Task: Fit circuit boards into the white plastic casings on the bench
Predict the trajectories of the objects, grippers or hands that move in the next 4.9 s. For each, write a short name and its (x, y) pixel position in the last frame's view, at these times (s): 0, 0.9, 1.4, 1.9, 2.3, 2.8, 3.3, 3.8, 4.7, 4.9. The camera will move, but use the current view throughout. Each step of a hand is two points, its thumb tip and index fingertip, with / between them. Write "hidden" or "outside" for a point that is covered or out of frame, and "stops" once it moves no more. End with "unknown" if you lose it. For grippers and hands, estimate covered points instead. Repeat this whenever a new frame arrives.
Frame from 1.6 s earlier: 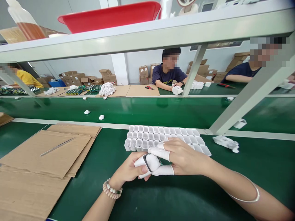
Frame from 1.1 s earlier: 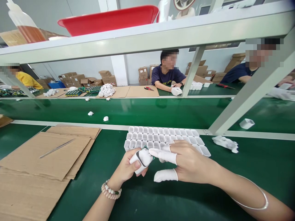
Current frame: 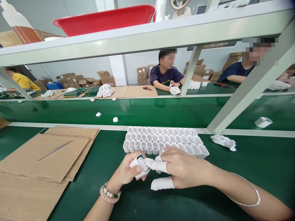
white plastic casing: (140, 166) (143, 159) (151, 124) (258, 125) stops
white plastic casing: (126, 146) (125, 147) (124, 148) (117, 143) (121, 141) (130, 143) (128, 145) (130, 145) (172, 128) (180, 124)
white plastic casing: (132, 146) (132, 146) (132, 146) (132, 146) (132, 146) hidden hidden hidden (125, 139) (123, 139)
white-padded circuit board: (142, 163) (149, 157) hidden hidden hidden hidden hidden hidden hidden hidden
white-padded circuit board: (115, 120) (115, 120) (115, 120) (126, 120) hidden (124, 141) (120, 141) (124, 142) hidden hidden
left hand: (140, 170)/(147, 169) (133, 154)/(139, 148) (124, 154)/(126, 150) (120, 146)/(121, 144) (126, 144)/(123, 135) (133, 147)/(134, 136) (135, 149)/(134, 137) (139, 149)/(135, 138) (124, 143)/(126, 143) (122, 141)/(124, 143)
right hand: (153, 189)/(153, 172) (151, 167)/(144, 152) (160, 120)/(162, 119) (133, 119)/(133, 117) (139, 131)/(137, 120) (144, 149)/(137, 134) (142, 149)/(138, 135) (138, 157)/(135, 147) (142, 116)/(143, 114) unknown

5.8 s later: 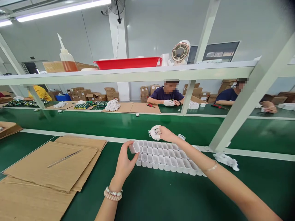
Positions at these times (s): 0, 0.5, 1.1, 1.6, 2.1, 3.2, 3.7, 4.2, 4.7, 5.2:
white plastic casing: (135, 147) (144, 156) (149, 155) (149, 154) (147, 153) (156, 154) (153, 153) (151, 153) (144, 159) (157, 133)
white-padded circuit board: (153, 133) (161, 151) (157, 156) (155, 154) (149, 154) (150, 155) (150, 154) (148, 155) hidden hidden
left hand: (137, 152)/(134, 143) (133, 151)/(141, 153) (138, 153)/(144, 154) (140, 152)/(145, 154) (138, 150)/(144, 152) (140, 149)/(148, 156) (137, 149)/(145, 154) (139, 149)/(146, 153) (138, 149)/(146, 149) (135, 146)/(140, 143)
right hand: (153, 137)/(151, 132) (159, 161)/(153, 148) (156, 166)/(149, 155) (155, 163)/(151, 151) (152, 171)/(158, 171) (151, 182)/(145, 172) (153, 177)/(142, 160) (152, 172)/(155, 170) (150, 166)/(146, 159) (158, 136)/(159, 133)

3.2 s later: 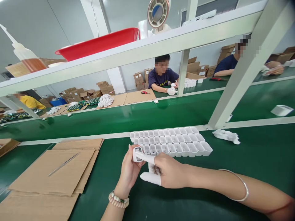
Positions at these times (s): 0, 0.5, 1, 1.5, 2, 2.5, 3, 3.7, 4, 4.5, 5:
white plastic casing: (138, 154) (133, 154) (132, 154) (126, 161) (149, 124) (177, 122) (268, 115) stops
left hand: (131, 145)/(141, 150) (128, 145)/(138, 148) (130, 144)/(139, 147) (129, 145)/(139, 143) (125, 143)/(133, 137) (136, 147)/(139, 144) (159, 163)/(160, 157) (160, 168)/(159, 171) (162, 170)/(158, 172) (160, 168)/(160, 170) (161, 170)/(158, 158)
right hand: (144, 179)/(139, 167) (144, 175)/(134, 157) (148, 165)/(152, 162) (144, 160)/(139, 153) (153, 125)/(154, 122) (151, 123)/(152, 119) (155, 154)/(154, 149) (158, 162)/(156, 159) (154, 163)/(155, 161) (153, 159)/(150, 157) (145, 163)/(150, 157)

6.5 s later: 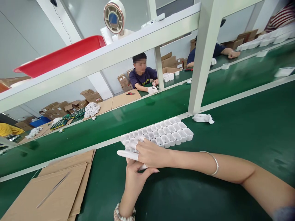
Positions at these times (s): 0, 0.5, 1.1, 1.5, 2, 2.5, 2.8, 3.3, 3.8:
left hand: (157, 169)/(151, 165) (148, 164)/(145, 160) (155, 168)/(147, 158) (152, 169)/(144, 157) (153, 166)/(149, 163) (156, 170)/(149, 159) (153, 169)/(147, 162) (153, 169)/(148, 158) (123, 151)/(128, 154)
right hand: (136, 157)/(128, 155) (134, 160)/(135, 151) (135, 163)/(130, 156) (134, 168)/(127, 151) (139, 158)/(136, 155) (138, 160)/(134, 159) (138, 163)/(135, 157) (136, 168)/(139, 161) unknown

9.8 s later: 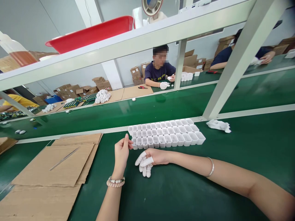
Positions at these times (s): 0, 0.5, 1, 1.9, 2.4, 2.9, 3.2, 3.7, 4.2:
left hand: (129, 135)/(133, 144) (128, 135)/(133, 144) (127, 135)/(129, 141) (131, 124)/(127, 122) (143, 121)/(141, 124) (143, 123)/(142, 125) (143, 122)/(142, 124) (131, 129)/(129, 123) (132, 134)/(132, 128)
right hand: (142, 167)/(136, 167) (143, 168)/(137, 168) (142, 159)/(132, 152) (144, 158)/(133, 158) (142, 156)/(132, 152) (143, 154)/(133, 151) (142, 154)/(133, 151) (143, 155)/(132, 152) (142, 156)/(133, 156)

